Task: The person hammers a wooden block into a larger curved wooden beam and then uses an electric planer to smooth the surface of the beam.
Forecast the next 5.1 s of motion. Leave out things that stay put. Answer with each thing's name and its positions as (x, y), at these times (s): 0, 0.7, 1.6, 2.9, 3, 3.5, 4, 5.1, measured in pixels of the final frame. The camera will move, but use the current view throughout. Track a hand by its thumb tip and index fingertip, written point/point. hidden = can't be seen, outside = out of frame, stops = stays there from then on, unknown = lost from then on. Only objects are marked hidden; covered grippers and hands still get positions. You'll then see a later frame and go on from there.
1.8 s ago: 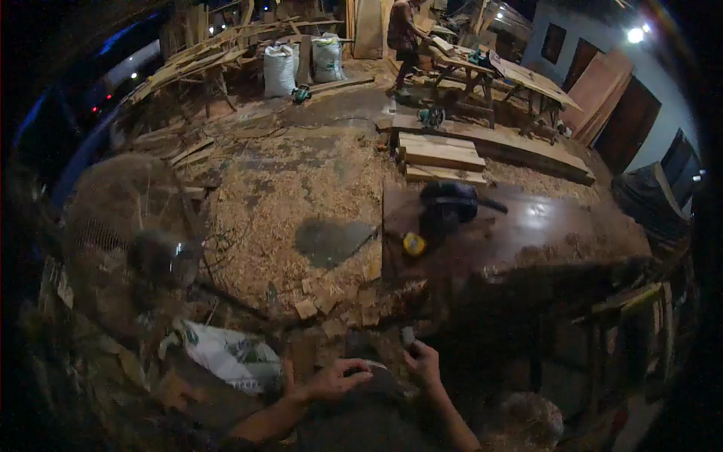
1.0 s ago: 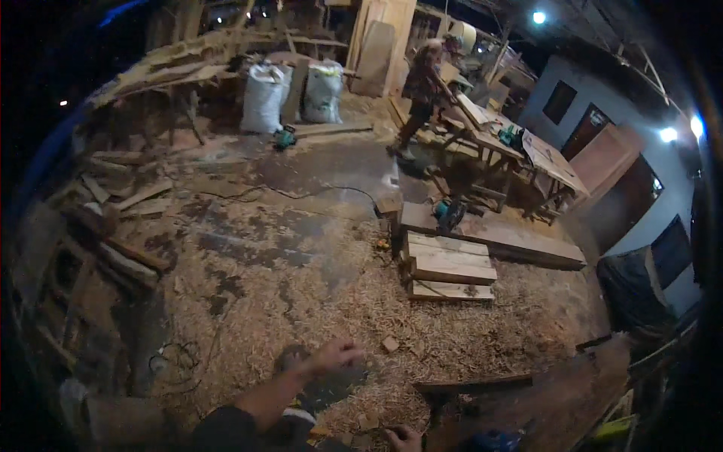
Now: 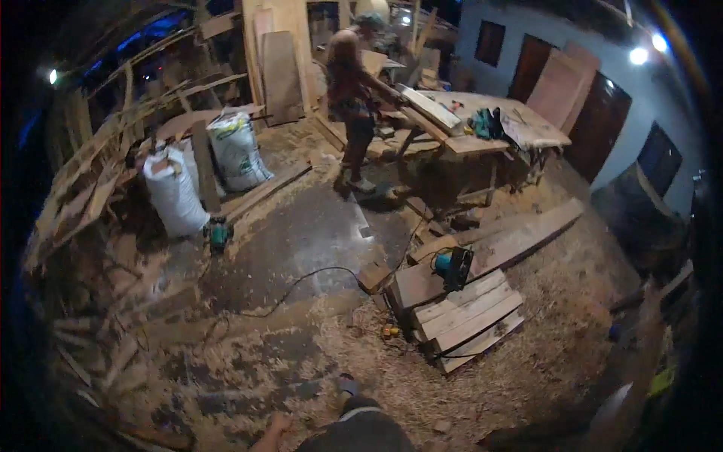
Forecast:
left hand: (296, 415)/(291, 417) (297, 244)/(289, 250) (390, 119)/(389, 122) (397, 109)/(393, 108) (396, 110)/(393, 108) (396, 106)/(395, 103) (429, 100)/(428, 101) (423, 98)/(424, 99)
right hand: (416, 433)/(416, 435) (386, 260)/(389, 265) (440, 104)/(443, 103) (424, 110)/(418, 104) (424, 111)/(418, 105) (435, 106)/(435, 104) (455, 108)/(458, 110) (443, 113)/(444, 114)

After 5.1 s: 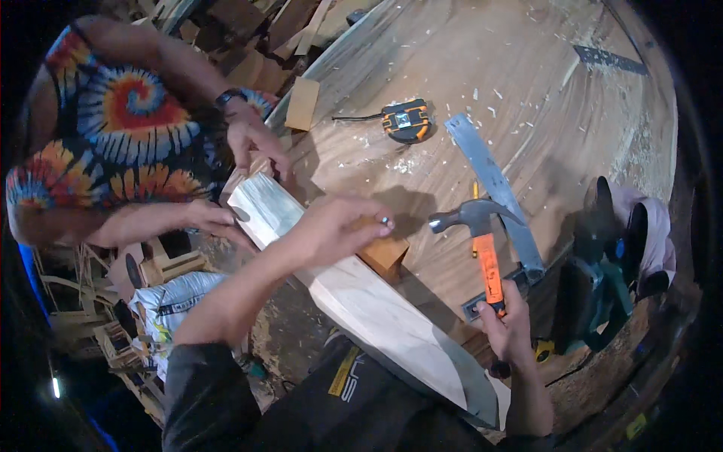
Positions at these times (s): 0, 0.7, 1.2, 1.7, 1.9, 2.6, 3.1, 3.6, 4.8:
claw hammer with orange and black handle: (487, 258) (505, 241) (507, 228) (507, 228) (507, 228) (507, 228) (507, 228) (507, 228) (515, 228)
small brown wooden block: (384, 253) (326, 269) (343, 256) (359, 243) (360, 238) (405, 206) (390, 213) (367, 240) (380, 240)
left hand: (376, 231)/(381, 222) (330, 306)/(282, 259) unknown
right hand: (481, 303)/(488, 292) (510, 298)/(522, 276) (450, 353)/(469, 315) (443, 352)/(462, 312) (440, 352)/(460, 312) (398, 245)/(366, 201) (382, 238)/(359, 209) (390, 244)/(372, 201) (503, 306)/(520, 282)

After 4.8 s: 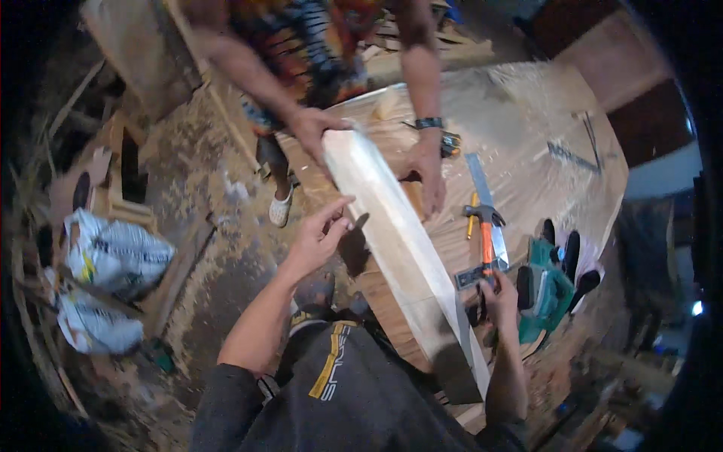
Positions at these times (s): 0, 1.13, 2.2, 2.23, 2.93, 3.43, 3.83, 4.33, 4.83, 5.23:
claw hammer with orange and black handle: (487, 241) (451, 248) (450, 246) (451, 246) (466, 243) (497, 251) (519, 272) (446, 244) (495, 255) (447, 236)
left hand: (348, 218)/(352, 207) (410, 206)/(416, 204) (413, 208)/(416, 205) (413, 208)/(416, 205) (413, 208)/(412, 205) (404, 212)/(400, 199) (405, 213)/(402, 198) (405, 215)/(402, 199) (405, 213)/(403, 197) (412, 205)/(410, 191)
right hand: (482, 283)/(493, 269) (465, 275)/(469, 263) (464, 272)/(467, 261) (464, 271)/(468, 261) (471, 269)/(479, 256) (478, 272)/(485, 261) (472, 281)/(476, 274) (457, 275)/(462, 264) (465, 266)/(471, 260) (456, 266)/(463, 259)

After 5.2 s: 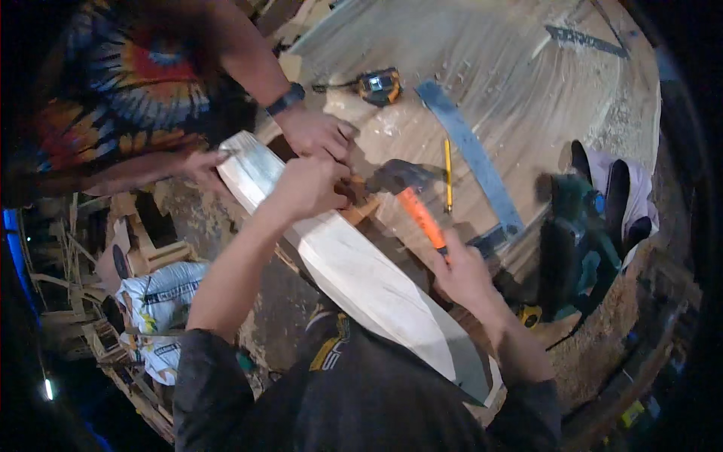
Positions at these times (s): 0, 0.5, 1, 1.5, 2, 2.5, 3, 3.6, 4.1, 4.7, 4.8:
claw hammer with orange and black handle: (419, 212) (529, 165) (520, 171) stops
long pale curved wooden beam: (350, 266) (350, 266) (332, 242) (296, 264) (293, 269) (288, 270) (286, 270) (297, 268) (317, 245) stops
small brown wooden block: (359, 205) (359, 205) (297, 248) (314, 234) (313, 234) (302, 240) (306, 241) (300, 243) stops
left hand: (347, 197)/(343, 177) (300, 268)/(263, 231) (320, 263)/(275, 219) (327, 262)/(287, 213) (329, 260)/(287, 211) (319, 262)/(279, 220) (326, 265)/(285, 216) (329, 266)/(287, 212) (321, 269)/(278, 220) (314, 271)/(267, 226) (316, 271)/(271, 225)
right hand: (438, 251)/(447, 238) (523, 182)/(532, 176) (455, 316)/(474, 277) (417, 339)/(447, 305) (410, 338)/(434, 308) (412, 334)/(433, 305) (410, 335)/(436, 306) (407, 329)/(432, 284) (394, 332)/(419, 275) (383, 338)/(405, 283) (392, 339)/(417, 284)

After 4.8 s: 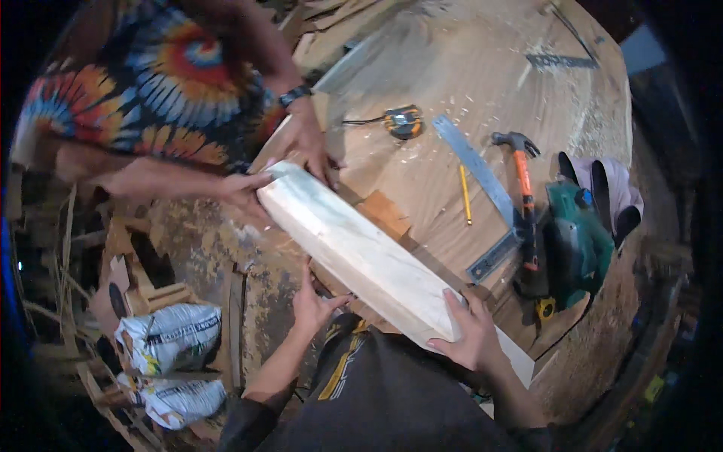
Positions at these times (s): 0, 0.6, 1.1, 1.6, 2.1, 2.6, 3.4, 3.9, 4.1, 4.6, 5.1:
claw hammer with orange and black handle: (524, 185) (524, 185) (524, 185) (525, 180) (531, 162) (382, 317) (368, 313) (379, 327) (394, 329) (380, 324) (389, 332)
long pale curved wooden beam: (367, 260) (382, 265) (390, 268) (400, 273) stops
small steel nail: hidden hidden hidden hidden (327, 329) (346, 359) (337, 316) (332, 292) stops
left hand: (350, 296)/(303, 254) (360, 290)/(311, 247) (362, 285)/(313, 244) (326, 304)/(328, 295) (321, 308)/(325, 302) (351, 336)/(355, 326) (350, 350)/(358, 340) (348, 281)/(345, 274) stops
right hand: (435, 345)/(452, 291) (470, 347)/(482, 294) (475, 338)/(485, 292) (527, 200)/(542, 183) (539, 181)/(542, 183) (376, 356)/(383, 355) (381, 349)/(382, 347) (391, 355)/(401, 346) (400, 356)/(412, 348) (393, 350)/(407, 337) (393, 351)/(404, 339)

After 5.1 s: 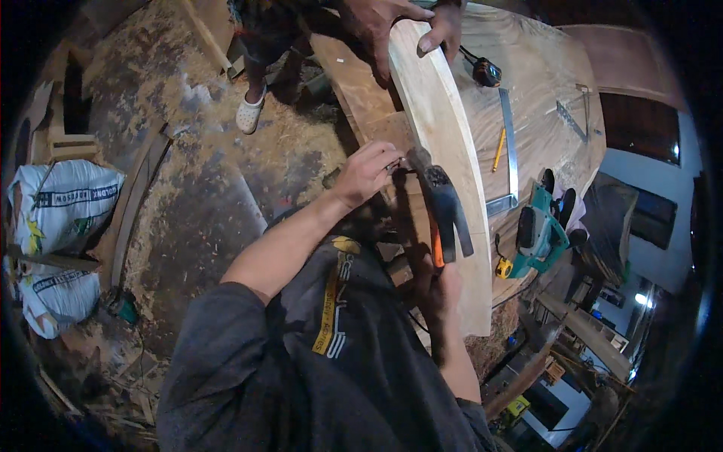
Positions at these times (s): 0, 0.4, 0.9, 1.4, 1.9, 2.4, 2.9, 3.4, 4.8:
claw hammer with orange and black handle: (439, 226) (454, 220) (478, 303) (421, 213) (459, 263) (439, 225) (546, 234) (544, 171) (534, 175)
left hand: (387, 163)/(397, 152) (401, 174)/(383, 117) (396, 174)/(379, 115) (394, 172)/(377, 114) (394, 174)/(378, 117) (394, 170)/(378, 115) (399, 169)/(377, 109) (384, 165)/(366, 105) (388, 166)/(368, 107)
right hand: (423, 252)/(433, 242) (437, 252)/(445, 247) (435, 265)/(440, 261) (420, 242)/(425, 242) (426, 247)/(437, 237) (422, 249)/(432, 241) (515, 252)/(518, 249) (528, 177)/(530, 177) (463, 253)/(480, 206)

